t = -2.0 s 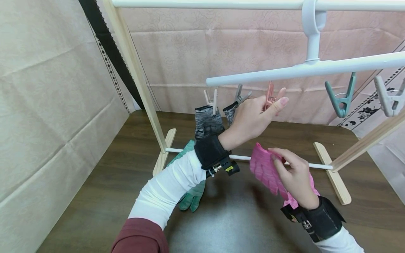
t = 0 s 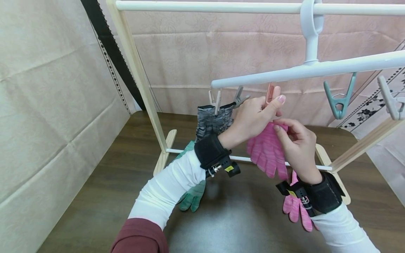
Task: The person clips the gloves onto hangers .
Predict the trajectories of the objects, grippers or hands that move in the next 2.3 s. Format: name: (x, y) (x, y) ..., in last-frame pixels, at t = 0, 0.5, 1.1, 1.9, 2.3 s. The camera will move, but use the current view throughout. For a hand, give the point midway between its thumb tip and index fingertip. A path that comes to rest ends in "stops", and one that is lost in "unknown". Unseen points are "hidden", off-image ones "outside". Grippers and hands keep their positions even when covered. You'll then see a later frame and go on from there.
pink knit glove: (268, 150) (266, 147) (265, 144) (267, 144) (271, 140)
right hand: (274, 124) (274, 122) (275, 121) (277, 114) (278, 109)

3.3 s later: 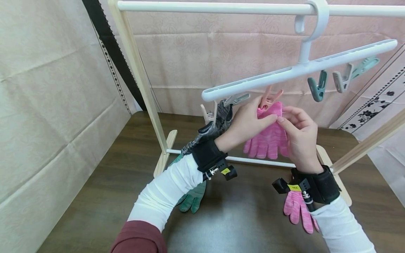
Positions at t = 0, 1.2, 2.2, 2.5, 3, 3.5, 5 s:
pink knit glove: (268, 132) (259, 115) (257, 115) (257, 115) (255, 117) (254, 119) (255, 120)
left hand: (273, 108) (258, 104) (255, 108) (255, 110) (256, 112) (256, 113) (261, 115)
right hand: (279, 112) (277, 129) (287, 146) (289, 148) (293, 152) (293, 154) (292, 167)

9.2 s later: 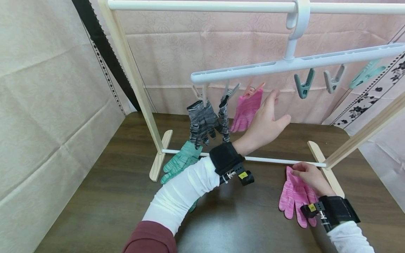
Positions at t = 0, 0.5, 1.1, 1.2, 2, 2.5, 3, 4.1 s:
left hand: (282, 101) (286, 99) (292, 98) (293, 98) (298, 94) (302, 92) (302, 90) (313, 87)

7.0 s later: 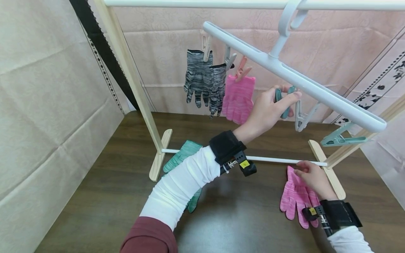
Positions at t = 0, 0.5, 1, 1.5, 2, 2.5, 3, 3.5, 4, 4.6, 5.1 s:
pink knit glove: (298, 194) (299, 195) (298, 194) (298, 195) (294, 195) (294, 192) (293, 186) (287, 173) (285, 167) (285, 166) (284, 163)
right hand: (294, 169) (300, 176) (300, 176) (301, 179) (295, 176) (293, 172) (293, 162) (293, 153) (293, 150) (294, 147) (293, 142)

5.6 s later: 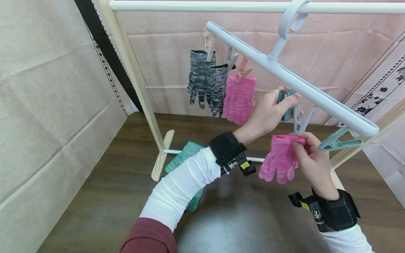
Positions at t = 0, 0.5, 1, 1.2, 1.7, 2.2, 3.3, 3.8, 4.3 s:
pink knit glove: (280, 157) (277, 154) (274, 151) (272, 149) (272, 148) (273, 146) (277, 149) (275, 146) (273, 146)
right hand: (291, 139) (286, 133) (283, 130) (281, 128) (281, 122) (286, 118) (291, 116) (290, 113) (289, 113)

